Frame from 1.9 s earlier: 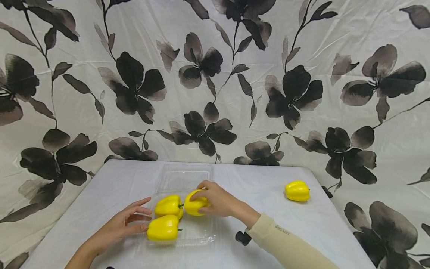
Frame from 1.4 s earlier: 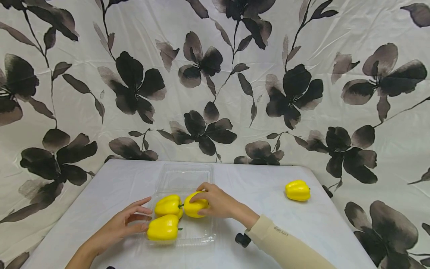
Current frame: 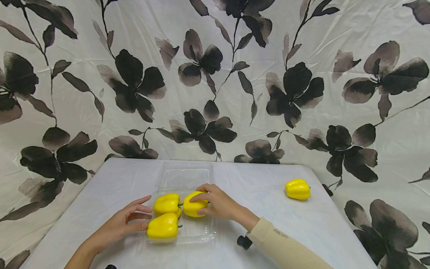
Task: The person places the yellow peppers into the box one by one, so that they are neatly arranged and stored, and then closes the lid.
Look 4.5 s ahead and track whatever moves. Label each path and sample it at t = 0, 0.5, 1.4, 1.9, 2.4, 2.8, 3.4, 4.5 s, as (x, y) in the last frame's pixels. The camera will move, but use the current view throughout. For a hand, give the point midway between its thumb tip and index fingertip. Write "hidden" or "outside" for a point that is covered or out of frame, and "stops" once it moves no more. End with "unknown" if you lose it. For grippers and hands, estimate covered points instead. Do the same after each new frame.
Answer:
right hand: (188, 207) (189, 207) (191, 205) (219, 193) (250, 183) (267, 180) (282, 183) (286, 189)

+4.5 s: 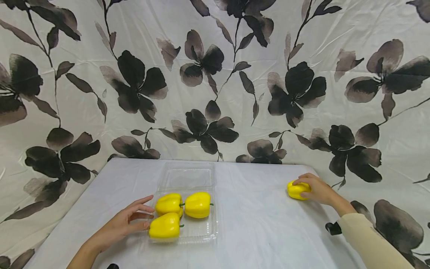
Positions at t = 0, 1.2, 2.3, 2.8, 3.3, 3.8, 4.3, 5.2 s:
yellow bell pepper: (299, 190) (273, 187) (237, 195) (221, 200) (207, 208) (199, 218) (197, 221) (196, 223)
right hand: (289, 189) (263, 185) (228, 194) (212, 200) (198, 208) (190, 217) (188, 220) (187, 222)

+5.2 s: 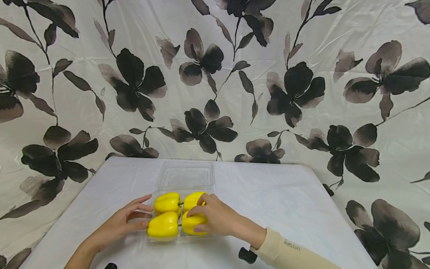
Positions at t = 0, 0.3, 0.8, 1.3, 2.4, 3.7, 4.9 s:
right hand: (185, 222) (186, 222) (187, 222) (189, 223) (189, 226) (190, 227) (199, 198)

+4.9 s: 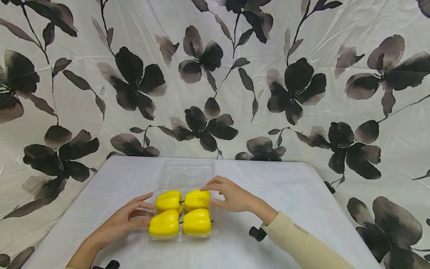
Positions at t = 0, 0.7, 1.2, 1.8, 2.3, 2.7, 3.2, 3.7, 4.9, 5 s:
right hand: (200, 196) (208, 172) (209, 169) (209, 168) (207, 169) (206, 169) (206, 165) (206, 163) (208, 160) (208, 160)

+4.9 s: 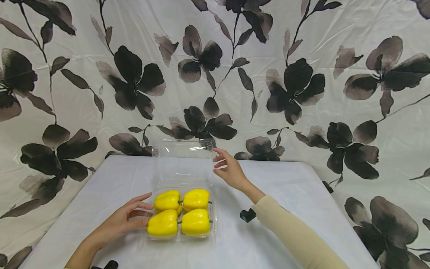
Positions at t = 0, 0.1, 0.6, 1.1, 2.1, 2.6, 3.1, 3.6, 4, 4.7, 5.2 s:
clear plastic box with hinged lid: (183, 197) (183, 197) (183, 198) (183, 200) (183, 203) (182, 205) (182, 207) (182, 210) stops
right hand: (207, 159) (207, 160) (207, 164) (211, 164) (211, 175) (211, 181) (212, 187) (211, 193) (211, 198) (212, 208) (213, 216)

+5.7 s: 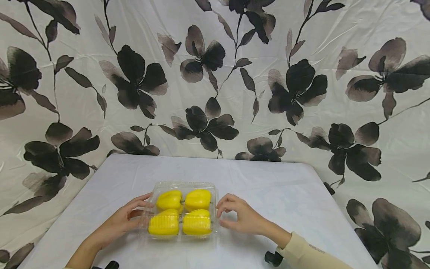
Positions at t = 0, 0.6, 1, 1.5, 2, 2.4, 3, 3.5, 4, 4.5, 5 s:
left hand: (147, 211) (145, 207) (143, 206) (141, 203) (142, 209) (143, 213) stops

